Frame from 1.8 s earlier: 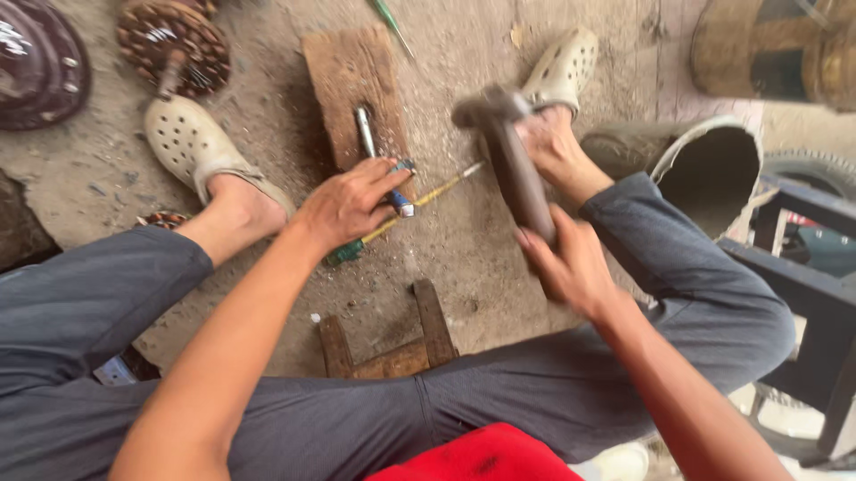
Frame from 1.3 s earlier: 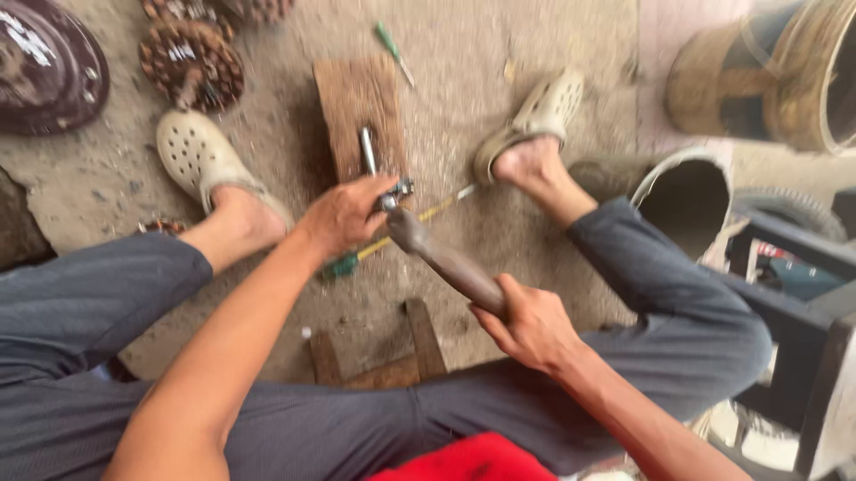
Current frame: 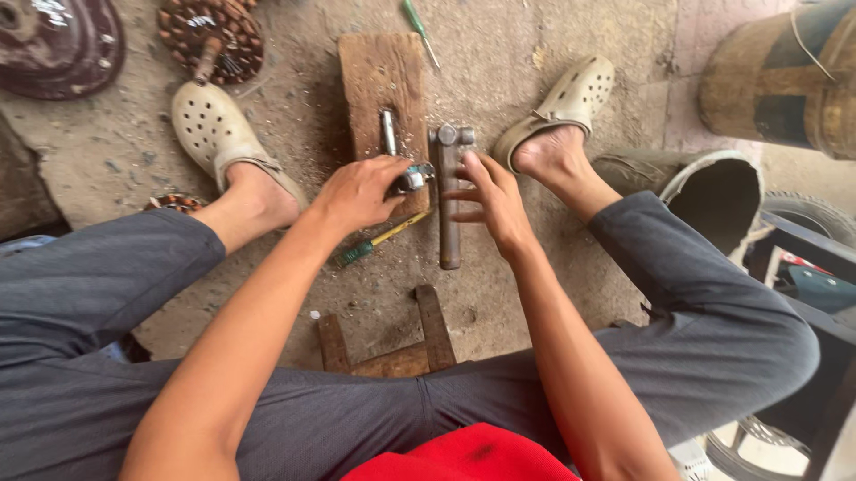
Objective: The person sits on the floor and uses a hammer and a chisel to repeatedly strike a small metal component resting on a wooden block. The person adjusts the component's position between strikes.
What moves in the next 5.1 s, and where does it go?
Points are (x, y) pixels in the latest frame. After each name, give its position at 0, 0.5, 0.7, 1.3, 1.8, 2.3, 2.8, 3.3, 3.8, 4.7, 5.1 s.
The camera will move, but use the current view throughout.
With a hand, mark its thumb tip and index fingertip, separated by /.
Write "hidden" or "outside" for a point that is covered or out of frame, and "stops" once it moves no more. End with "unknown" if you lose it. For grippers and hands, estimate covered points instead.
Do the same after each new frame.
flat chisel with blue handle: (409, 179) (415, 185) (417, 217) (435, 200) (422, 199) (427, 201) (422, 201) (404, 209) (409, 206) (403, 209) (427, 202)
left hand: (400, 200)/(407, 161) (384, 180)/(396, 160) (386, 177)/(398, 158) (381, 174)/(394, 154) (379, 174)/(394, 157) (381, 173)/(395, 157) (381, 172)/(395, 155) (381, 172)/(396, 150) (375, 174)/(394, 147) (382, 163)/(396, 149) (380, 181)/(400, 149)
right hand: (471, 169)/(466, 165) (441, 178)/(440, 180) (451, 219)/(450, 218) (449, 212)/(449, 196) (432, 211)/(427, 198) (443, 217)/(440, 200) (433, 214)/(432, 197) (402, 228)/(401, 209) (412, 223)/(406, 211) (408, 226)/(401, 212) (442, 232)/(435, 208)

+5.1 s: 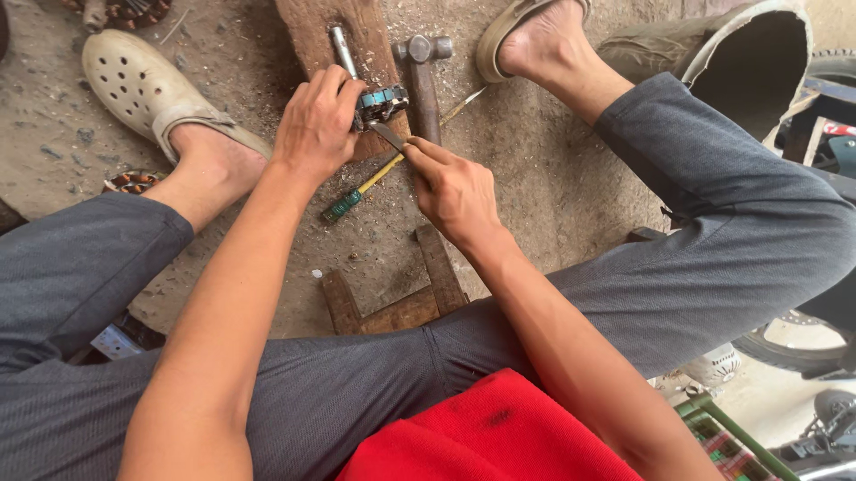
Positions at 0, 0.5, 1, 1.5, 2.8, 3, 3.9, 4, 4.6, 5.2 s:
ball-peen hammer with wooden handle: (425, 107) (425, 107) (425, 107) (425, 107) (448, 109) (485, 140) (437, 194) (504, 215) (504, 212) (489, 191)
flat chisel with blue handle: (397, 143) (387, 128) (376, 128) hidden (370, 147) (371, 135) (385, 133) (387, 133) (383, 119) (381, 122)
small teal motor stator with steel shaft: (373, 102) (376, 99) (374, 101) (377, 103) (377, 108) (381, 106) (360, 121) (379, 115) (380, 105) (372, 109)
left hand: (348, 128)/(360, 86) (356, 137)/(360, 85) (360, 141)/(362, 85) (355, 129)/(362, 88) (354, 140)/(380, 103) (360, 132)/(382, 104) (364, 137)/(384, 124) (366, 138)/(389, 113) (369, 139)/(392, 122) (373, 145)/(390, 126)
right hand: (421, 174)/(407, 148) (412, 157)/(391, 133) (389, 161)/(378, 131) (364, 150)/(369, 140) (443, 149)/(461, 157) (488, 228)/(496, 199) (477, 259)/(500, 259) (491, 275)/(486, 235) (477, 283)/(479, 269) (476, 267)/(487, 269)

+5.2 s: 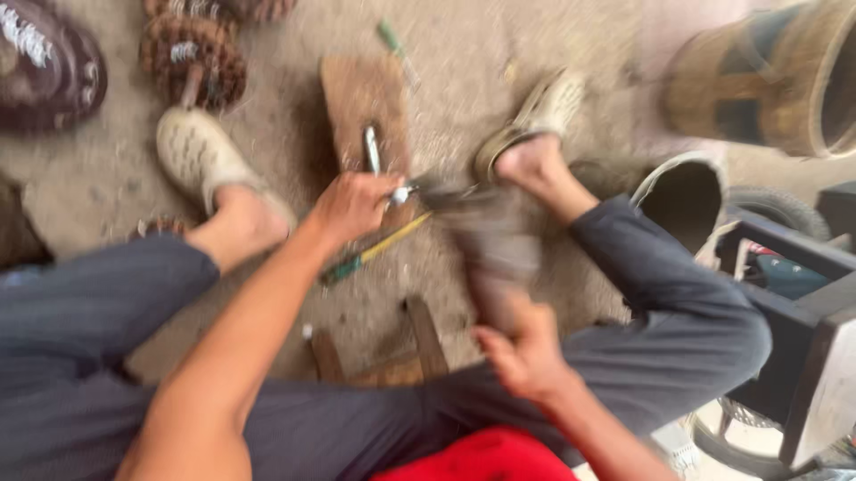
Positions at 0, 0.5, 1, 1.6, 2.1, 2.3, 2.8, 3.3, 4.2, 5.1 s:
ball-peen hammer with wooden handle: (492, 267) (466, 269) (542, 265) (546, 256) (536, 252) (535, 248) (535, 251) (453, 254) (500, 231) (453, 201)
flat chisel with blue handle: (396, 195) (397, 186) (398, 177) (387, 139) (371, 186) (374, 183) (374, 193) (362, 176) (333, 136) (358, 190)
small teal motor stator with steel shaft: (391, 184) (389, 187) (391, 170) (401, 188) (401, 188) (401, 188) (391, 179) (366, 166) (358, 177) (358, 177)
left hand: (386, 213)/(403, 199) (384, 202)/(400, 185) (400, 187)/(397, 187) (393, 142)/(392, 138) (386, 182)/(382, 178) (389, 187)/(384, 180) (384, 190)/(384, 167) (387, 190)/(384, 177) (367, 139)/(359, 136) (374, 190)/(376, 185)
right hand: (474, 330)/(482, 334) (470, 321)/(479, 324) (531, 307)/(512, 318) (531, 302)/(514, 311) (525, 294)/(509, 303) (523, 293)/(508, 302) (519, 295)/(514, 305) (468, 312)/(481, 288) (492, 261)/(494, 270) (450, 235)/(466, 220)

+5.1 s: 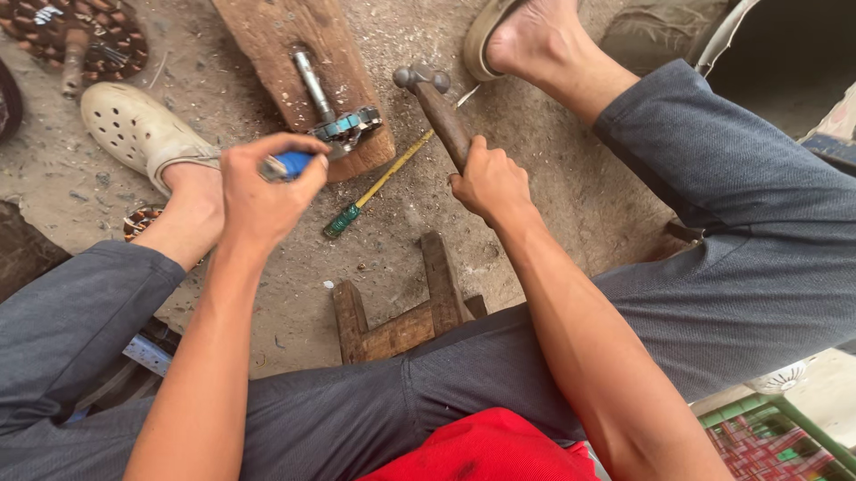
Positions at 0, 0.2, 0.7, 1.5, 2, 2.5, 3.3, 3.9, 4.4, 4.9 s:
ball-peen hammer with wooden handle: (452, 134) (452, 130) (454, 127) (452, 245) (474, 221) (522, 123) (483, 143) (416, 235) stops
flat chisel with blue handle: (302, 160) (311, 163) (335, 164) (348, 159) (339, 175) (276, 177) (401, 226) (463, 245) (478, 251) (432, 215)
small teal motor stator with steel shaft: (344, 127) (344, 127) (341, 119) (357, 125) (364, 142) (335, 126) (335, 126) (358, 138) (361, 129) (362, 126)
left hand: (321, 156)/(325, 148) (324, 158)/(322, 148) (343, 155)/(322, 123) (363, 172)/(324, 121) (362, 163)/(329, 124) (296, 165)/(306, 160) (379, 231)/(385, 235) (317, 170)/(295, 120) (322, 151)/(329, 142) (340, 157)/(335, 121)
right hand: (458, 176)/(479, 152) (457, 174)/(478, 153) (454, 170)/(476, 149) (492, 290)/(502, 242) (496, 270)/(518, 244) (503, 195)/(512, 195) (506, 181)/(525, 155) (482, 263)/(490, 250) (496, 269)/(499, 258) (449, 234)/(443, 223)

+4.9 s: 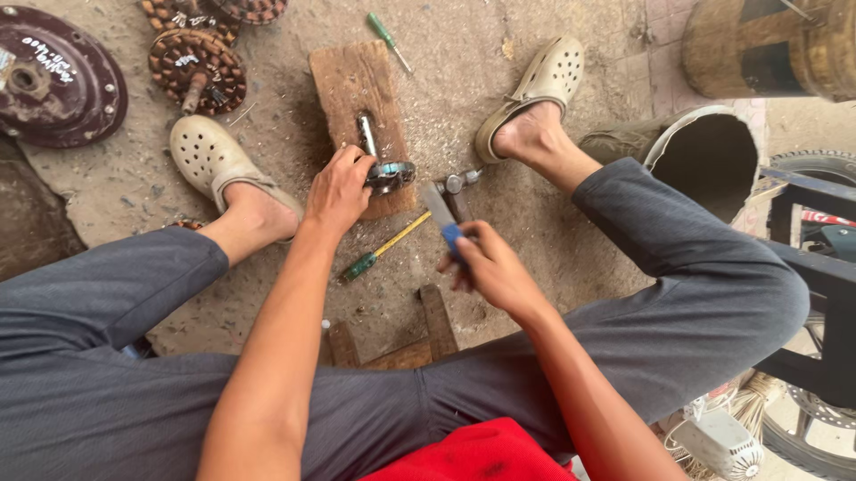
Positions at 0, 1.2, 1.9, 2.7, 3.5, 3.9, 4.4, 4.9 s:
ball-peen hammer with wooden handle: (459, 211) (459, 211) (459, 211) (463, 200) (453, 253) (459, 238) (452, 257) (504, 256)
flat chisel with blue handle: (448, 227) (399, 211) (393, 206) (385, 204) (387, 195) (382, 195) (386, 183) (390, 170)
left hand: (368, 188)/(372, 160) (371, 192)/(371, 159) (379, 199)/(388, 168) (372, 200)/(395, 160) (376, 202)/(390, 184) (373, 205)/(387, 196) (370, 199)/(392, 171) (378, 191)/(388, 183)
right hand: (462, 240)/(454, 237) (409, 221)/(398, 232) (389, 193)/(399, 166) (449, 196)/(469, 220) (463, 305)/(469, 283) (470, 306)/(479, 293) (470, 308)/(487, 294) (479, 323)/(488, 299)

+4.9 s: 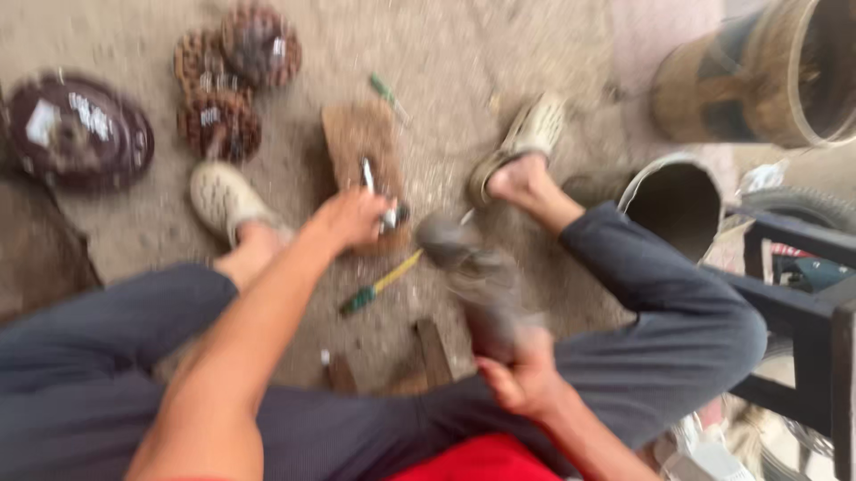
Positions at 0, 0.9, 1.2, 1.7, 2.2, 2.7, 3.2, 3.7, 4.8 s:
ball-peen hammer with wooden handle: (484, 297) (462, 297) (474, 281) (456, 278) (533, 276) (522, 274) (521, 271) (507, 268) (510, 249)
flat chisel with blue handle: (388, 218) (386, 230) (389, 225) (385, 235) (378, 221) (358, 192) (370, 211) (393, 199) (391, 207)
small teal motor stator with steel shaft: (388, 210) (385, 217) (389, 210) (381, 222) (386, 213) (385, 219) (386, 214) (386, 212) (379, 195)
left hand: (377, 237)/(387, 229) (387, 257)/(387, 231) (377, 239)/(393, 223) (374, 231)/(394, 218) (394, 223)/(393, 214) (381, 216)/(375, 207) (384, 216)/(369, 213) (396, 207)/(394, 199) (380, 225)/(390, 207)
right hand: (467, 356)/(476, 335) (458, 353)/(477, 341) (461, 344)/(478, 340) (463, 329)/(473, 332) (530, 314)/(518, 330) (518, 307)/(510, 321) (515, 302)/(511, 320) (503, 307)/(505, 320) (474, 311)/(476, 322)

